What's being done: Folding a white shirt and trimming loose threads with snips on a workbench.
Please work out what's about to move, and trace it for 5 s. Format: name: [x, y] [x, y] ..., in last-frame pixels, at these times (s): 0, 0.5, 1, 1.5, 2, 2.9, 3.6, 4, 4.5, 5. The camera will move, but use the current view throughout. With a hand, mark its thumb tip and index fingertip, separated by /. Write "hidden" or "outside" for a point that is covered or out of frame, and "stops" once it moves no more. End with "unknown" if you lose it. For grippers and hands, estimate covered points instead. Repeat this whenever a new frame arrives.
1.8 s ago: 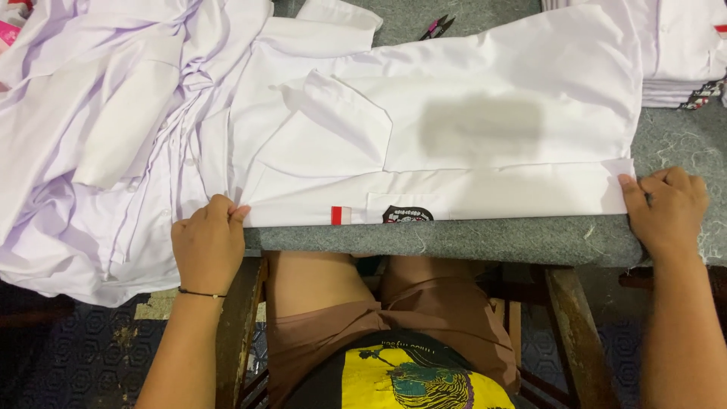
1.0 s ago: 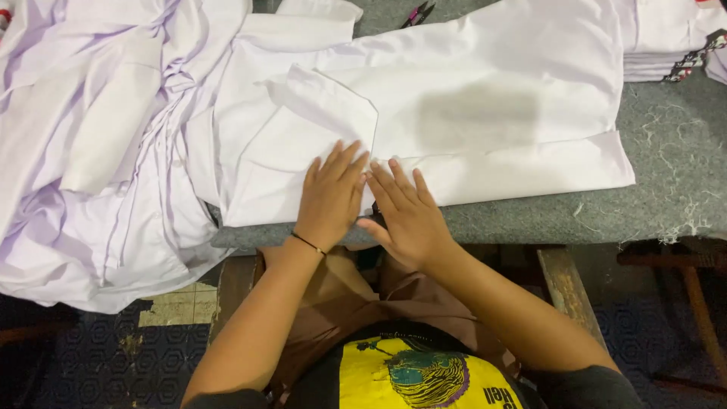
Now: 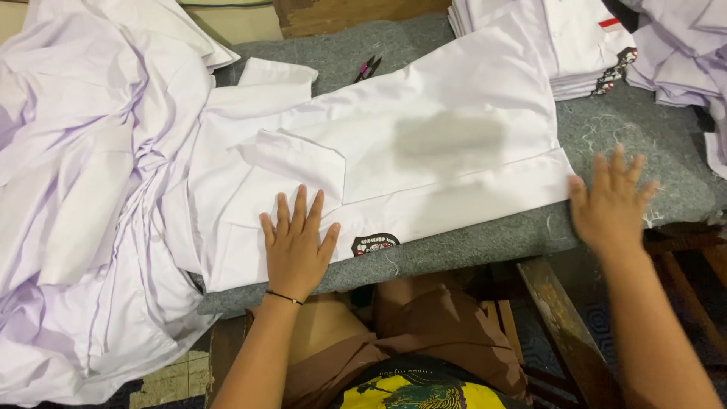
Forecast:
white shirt with pocket badge: [384, 157] [383, 161] [381, 161] [375, 164] [374, 163] [366, 156] [372, 158] [379, 158] stops
left hand: [336, 227]/[320, 193] [335, 228]/[320, 195] [335, 227]/[319, 194] [251, 225]/[231, 193] [308, 235]/[280, 201] [314, 235]/[277, 193] [307, 227]/[261, 187] [307, 230]/[263, 188] [307, 227]/[274, 189] [300, 200]/[278, 174]
right hand: [572, 175]/[600, 150] [402, 250]/[402, 204] [570, 177]/[601, 160] [475, 208]/[483, 175] [316, 212]/[317, 208] [300, 209]/[301, 205] [305, 150]/[305, 133] [309, 144]/[317, 141] stops

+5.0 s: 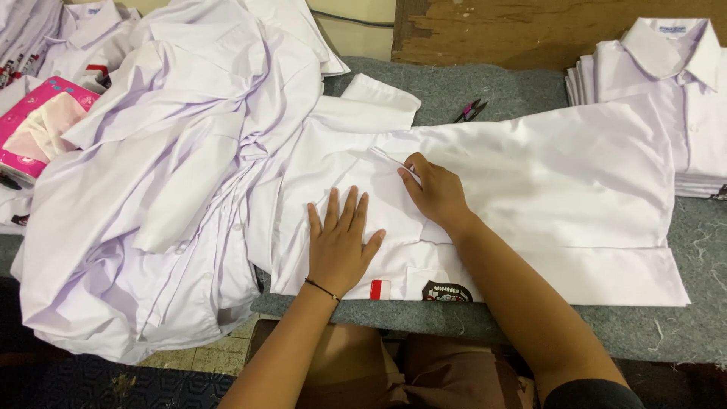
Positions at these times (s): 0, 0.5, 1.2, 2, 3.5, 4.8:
right hand: [403, 171]/[410, 172] [410, 168]/[412, 173] [414, 171]/[412, 172] [406, 176]/[408, 169] [419, 257]/[405, 235] [426, 236]/[415, 223]

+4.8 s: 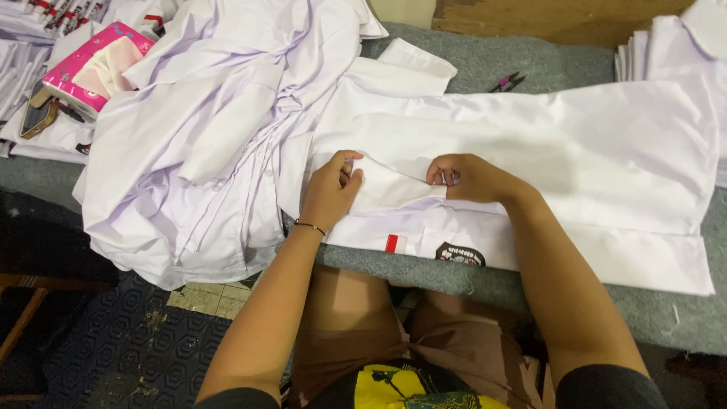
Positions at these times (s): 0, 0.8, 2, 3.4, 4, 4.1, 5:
white shirt with pocket badge: [502, 182] [497, 176] [494, 171] stops
left hand: [359, 175]/[360, 160] [358, 175]/[361, 164] [359, 163]/[362, 147] [376, 192]/[371, 162] [412, 194]/[416, 163] [420, 197]/[421, 171] [418, 218]/[420, 186]
right hand: [444, 199]/[435, 186] [432, 195]/[427, 181] [438, 197]/[428, 181] [429, 224]/[412, 202] [427, 223]/[416, 197] stops

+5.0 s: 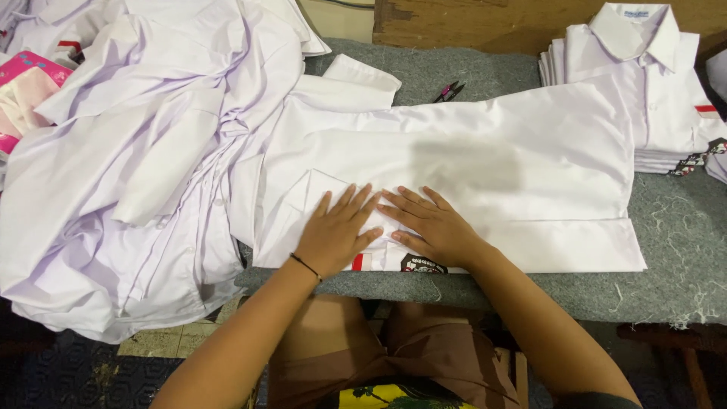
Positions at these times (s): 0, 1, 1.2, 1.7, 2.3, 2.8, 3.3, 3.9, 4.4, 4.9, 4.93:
white shirt with pocket badge: [445, 184] [447, 186] [443, 185] [438, 183] [441, 180] [441, 180] [428, 176] [427, 176] [423, 175] stops
left hand: [381, 232]/[379, 199] [374, 229]/[371, 196] [376, 229]/[369, 197] [369, 225]/[365, 194] [370, 224]/[365, 195] [368, 226]/[364, 192] [369, 223]/[364, 195] [369, 224]/[364, 193] [368, 223]/[363, 193] [359, 229]/[363, 229] [347, 226]/[352, 223]
right hand: [393, 236]/[379, 209] [395, 225]/[383, 202] [359, 188]/[357, 186] [310, 168]/[304, 167] [396, 75]/[392, 79] [375, 77]/[370, 74] [275, 155]/[273, 151] [280, 153]/[268, 141] [279, 149]/[278, 151] [290, 180]/[287, 177] [291, 181]/[287, 179]

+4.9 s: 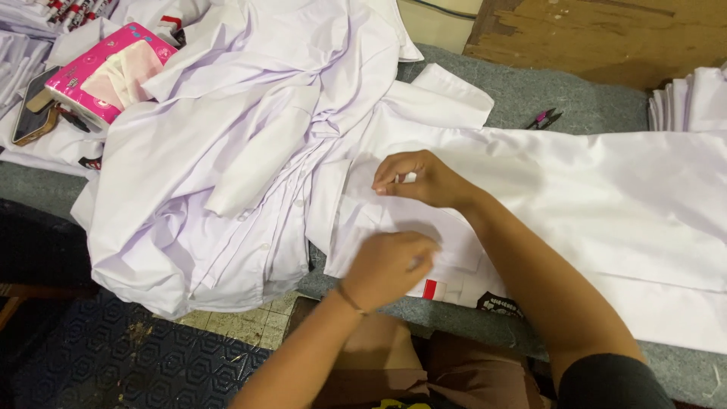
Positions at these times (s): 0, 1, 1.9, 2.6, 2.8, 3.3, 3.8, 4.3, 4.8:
pink and black thread snips: [543, 119] [543, 119] hidden [482, 88] [383, 174] [359, 190] [360, 191] [407, 172] [407, 185]
left hand: [430, 250]/[433, 248] [343, 199]/[342, 186] [331, 184]/[338, 187] [321, 186]/[332, 185] [327, 182]/[327, 188] [328, 180]/[329, 189] [329, 181]/[328, 191] [342, 179]/[342, 185] [375, 191]/[376, 192]
right hand: [377, 194]/[374, 190] [362, 206]/[362, 207] [514, 113]/[548, 117] [487, 106]/[494, 94] [373, 176]/[370, 167] [360, 195]/[358, 181] [359, 192]/[357, 183] [391, 174]/[388, 161] [375, 200]/[380, 193]

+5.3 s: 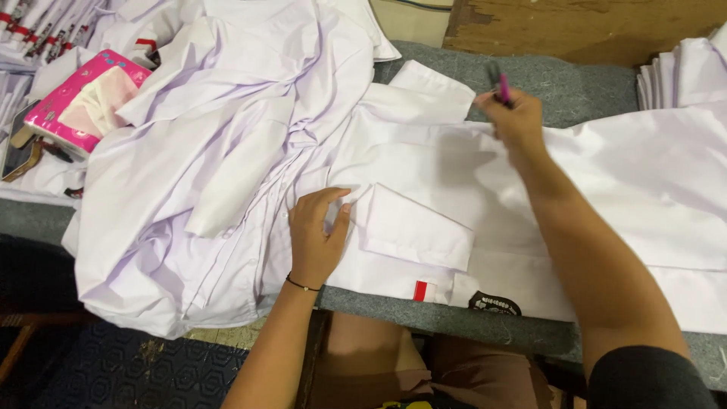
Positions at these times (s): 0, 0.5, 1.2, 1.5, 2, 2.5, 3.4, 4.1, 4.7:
white shirt with pocket badge: [525, 211] [525, 211] [525, 211] [525, 211] [519, 213] [517, 210] [540, 222] [523, 216] [524, 214]
pink and black thread snips: [502, 87] [544, 81] [538, 94] stops
left hand: [347, 203]/[349, 191] [346, 208]/[354, 199] [371, 221]/[380, 208] [416, 233]/[411, 209] [380, 216]/[348, 208] [361, 218]/[346, 215] [454, 260]/[454, 236] [464, 267]/[446, 226] [463, 267]/[445, 227]
right hand: [477, 99]/[482, 103] [542, 92]/[543, 84] [540, 246]/[532, 223] [634, 276]/[631, 252] [718, 266]/outside [725, 262]/outside [532, 292]/[531, 291] [669, 301]/[691, 260] [493, 293]/[514, 244]

